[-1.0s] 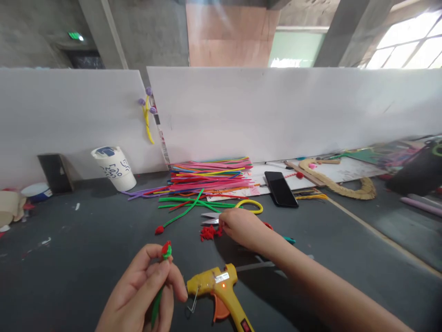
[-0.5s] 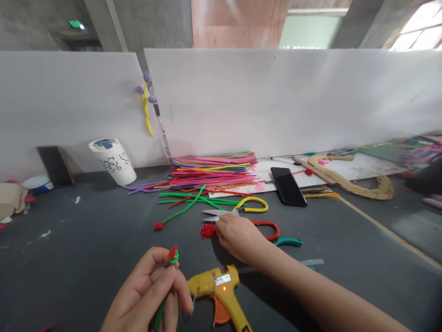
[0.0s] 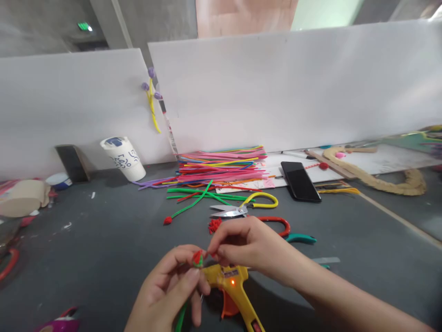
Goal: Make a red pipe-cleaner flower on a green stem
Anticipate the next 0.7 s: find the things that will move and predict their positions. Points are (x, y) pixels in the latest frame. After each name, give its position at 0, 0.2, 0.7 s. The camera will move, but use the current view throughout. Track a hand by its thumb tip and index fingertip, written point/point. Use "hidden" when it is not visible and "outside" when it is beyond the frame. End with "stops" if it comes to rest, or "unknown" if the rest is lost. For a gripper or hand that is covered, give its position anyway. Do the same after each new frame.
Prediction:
red pipe-cleaner flower on green stem: (198, 261) (201, 266) (201, 272)
small red pipe-cleaner piece: (207, 255) (206, 261) (206, 267)
left hand: (205, 266)/(205, 263) (207, 270)/(206, 269) (211, 273)/(206, 278)
right hand: (221, 254)/(208, 256) (220, 263)/(207, 270) (208, 272)/(211, 277)

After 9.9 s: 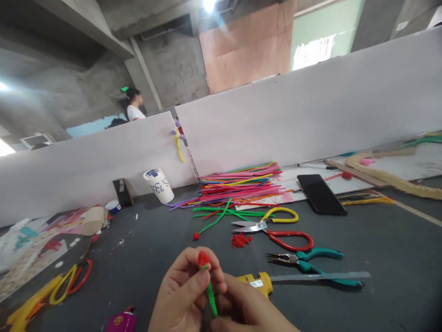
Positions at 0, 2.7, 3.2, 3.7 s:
red pipe-cleaner flower on green stem: (204, 265) (228, 284) (226, 283) (211, 267)
right hand: (210, 330)/(214, 308) (240, 288)/(235, 299) (244, 300)/(229, 302) (258, 293)/(281, 309)

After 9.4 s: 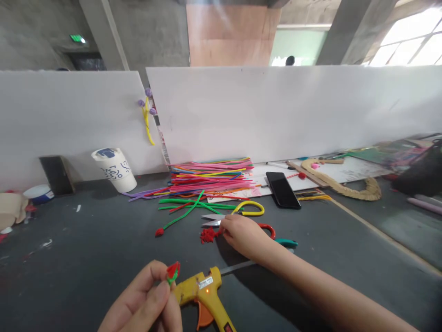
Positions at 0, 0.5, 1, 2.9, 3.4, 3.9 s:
red pipe-cleaner flower on green stem: hidden hidden (200, 277) (203, 284) (193, 285) (177, 287)
small red pipe-cleaner piece: hidden (220, 238) (210, 282) (207, 281) hidden hidden
right hand: (220, 236)/(221, 233) (225, 237)/(219, 240) (219, 280)/(219, 289) (229, 310)/(213, 303) (217, 275)/(212, 274) outside/(187, 295)

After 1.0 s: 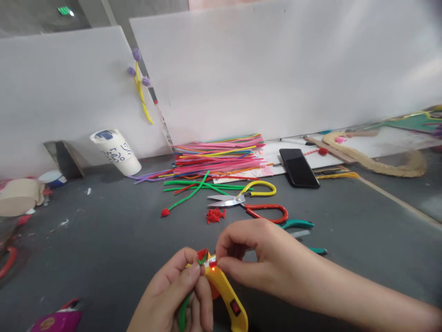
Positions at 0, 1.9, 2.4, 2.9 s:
red pipe-cleaner flower on green stem: (203, 258) (203, 270) (187, 275) (160, 284)
right hand: (223, 263)/(223, 272) (232, 306)/(216, 287) (220, 260)/(214, 259) unknown

